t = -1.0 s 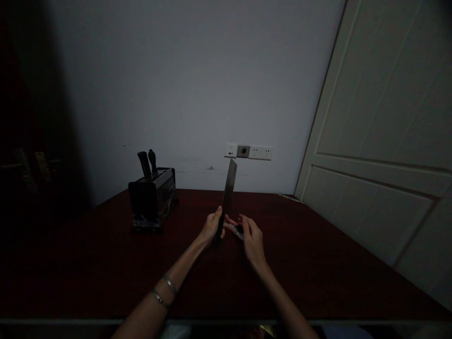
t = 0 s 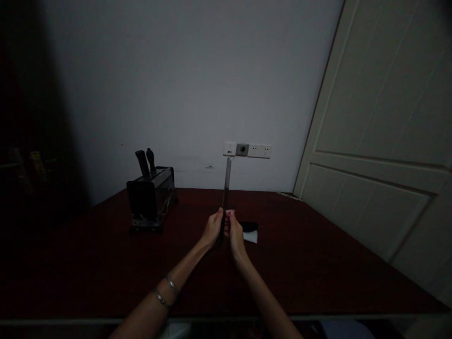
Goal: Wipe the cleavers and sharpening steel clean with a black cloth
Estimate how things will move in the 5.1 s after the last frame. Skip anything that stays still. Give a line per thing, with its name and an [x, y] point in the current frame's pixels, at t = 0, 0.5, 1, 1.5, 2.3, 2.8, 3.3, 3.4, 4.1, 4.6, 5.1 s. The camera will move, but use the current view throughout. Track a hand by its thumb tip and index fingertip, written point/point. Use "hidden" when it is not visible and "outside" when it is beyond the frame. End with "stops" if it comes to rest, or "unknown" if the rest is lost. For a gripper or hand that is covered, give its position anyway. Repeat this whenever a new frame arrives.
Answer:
steel cleaver with black handle: [226, 193] [231, 194] [232, 196] [235, 196] [240, 197] [243, 199] [240, 200] [238, 201] [236, 212] [227, 210] [228, 209]
black cloth with white side: [249, 232] [249, 232] [249, 232] [249, 232] [262, 230] [269, 229] [235, 213] [227, 193] [243, 203] [234, 183] [235, 183]
left hand: [223, 209]/[232, 213] [231, 215]/[236, 219] [227, 214]/[237, 221] [218, 210]/[231, 216] [228, 220]/[231, 218] [248, 218]/[245, 219] [228, 205]/[226, 205] [220, 194]/[219, 194] [239, 199]/[236, 199] [235, 187]/[229, 172] [236, 186]/[231, 171]
right hand: [232, 213]/[222, 219] [232, 212]/[224, 217] [236, 211]/[225, 222] [244, 207]/[233, 218] [249, 208]/[244, 220] [250, 209]/[244, 220] [246, 211]/[244, 222] [245, 212]/[242, 224] [239, 215]/[237, 228] [235, 217]/[233, 232] [235, 217]/[234, 232]

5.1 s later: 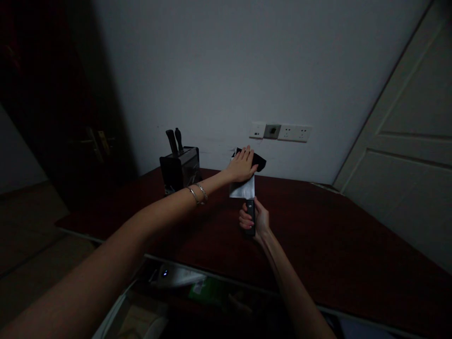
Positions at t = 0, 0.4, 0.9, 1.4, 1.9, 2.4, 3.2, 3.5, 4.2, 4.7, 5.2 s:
black cloth with white side: [254, 161] [248, 160] [248, 163] [250, 162] [248, 161] [244, 162] [244, 181] [240, 170] [249, 177] [249, 170] [254, 171]
left hand: [257, 167]/[253, 152] [252, 165]/[249, 151] [253, 170]/[251, 154] [254, 169]/[252, 154] [251, 169]/[250, 155] [246, 169]/[246, 155] [243, 190]/[251, 173] [240, 179]/[245, 163] [248, 186]/[254, 170] [248, 180]/[252, 164] [254, 182]/[258, 165]

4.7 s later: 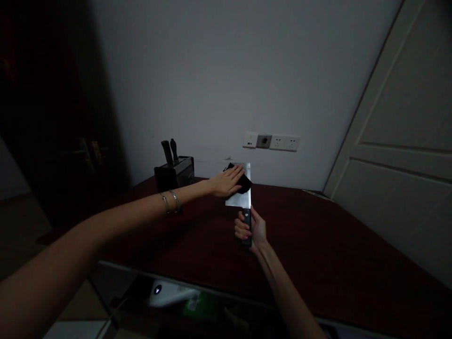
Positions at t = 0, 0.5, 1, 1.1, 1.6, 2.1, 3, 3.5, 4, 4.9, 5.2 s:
steel cleaver with black handle: [241, 197] [241, 200] [237, 197] [237, 195] [236, 195] [240, 198] [242, 197] [245, 199] [240, 197] [244, 199] [247, 186]
black cloth with white side: [241, 180] [246, 181] [242, 175] [243, 173] [245, 172] [247, 178] [249, 169] [251, 174] [248, 168] [244, 182] [246, 191]
left hand: [241, 189]/[245, 173] [247, 191]/[251, 175] [244, 183]/[247, 168] [245, 180]/[247, 166] [247, 178]/[248, 164] [249, 186]/[252, 170] [253, 175]/[248, 160] [256, 181]/[251, 165] [252, 175]/[247, 160] [246, 190]/[246, 175] [245, 199]/[249, 182]

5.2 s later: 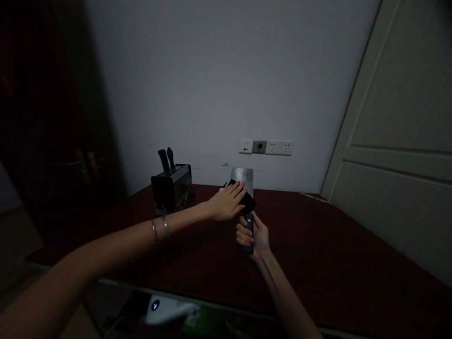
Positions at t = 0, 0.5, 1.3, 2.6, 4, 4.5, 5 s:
steel cleaver with black handle: [244, 193] [243, 199] [243, 199] [231, 186] [237, 196] [236, 194] [246, 191]
black cloth with white side: [244, 198] [234, 197] [233, 196] [237, 199] [224, 175] [221, 170] [228, 178]
left hand: [244, 206]/[247, 189] [233, 207]/[246, 192] [239, 209]/[243, 186] [241, 215]/[247, 188] [225, 173]/[227, 162] [221, 170]/[224, 156] [227, 183]/[234, 167]
right hand: [250, 212]/[247, 226] [248, 212]/[245, 228] [247, 212]/[243, 228] [244, 213]/[240, 229] [243, 213]/[236, 220] [234, 218]/[235, 223] [236, 217]/[240, 218]

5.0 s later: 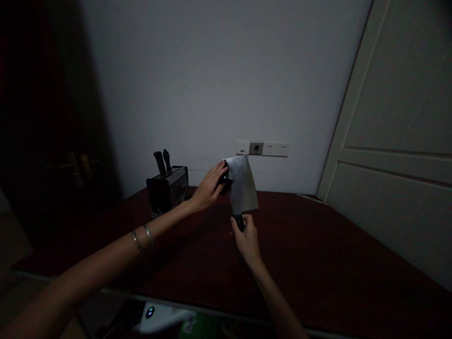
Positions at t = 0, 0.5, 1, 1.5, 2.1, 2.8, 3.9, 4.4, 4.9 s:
steel cleaver with black handle: [243, 192] [241, 198] [238, 197] [245, 190] [245, 182] stops
black cloth with white side: [225, 180] [230, 190] [232, 204] [239, 194] [239, 186] [238, 189] [236, 189] [220, 174] [220, 212]
left hand: [223, 185]/[230, 169] [230, 197]/[241, 182] [236, 219]/[243, 198] [241, 207]/[249, 186] [242, 199]/[248, 181] [239, 201]/[247, 184] [237, 201]/[246, 185] [223, 175]/[221, 167] [224, 216]/[224, 207]
right hand: [233, 219]/[237, 220] [233, 219]/[234, 222] [233, 225]/[234, 225] [237, 212]/[240, 214] [239, 205]/[242, 207] [237, 206]/[239, 208] [236, 206]/[238, 208] [237, 204]/[238, 208] [238, 198]/[237, 206]

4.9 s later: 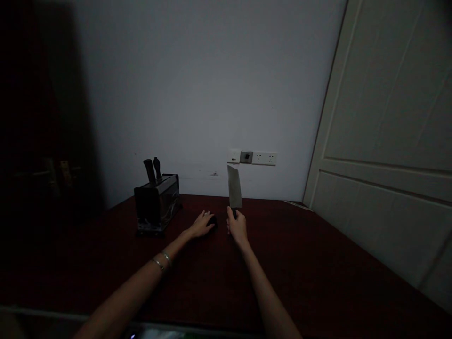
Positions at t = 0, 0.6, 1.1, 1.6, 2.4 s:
steel cleaver with black handle: [235, 193] [229, 195] [222, 195] [213, 198] [189, 155]
left hand: [214, 225]/[215, 216] [201, 203]/[204, 198] [211, 227]/[229, 206] [217, 229]/[230, 216] [186, 137]/[189, 129]
right hand: [229, 207]/[228, 215] [231, 200]/[226, 208] [225, 202]/[218, 205] [215, 205]/[208, 210] [219, 218]/[206, 238]

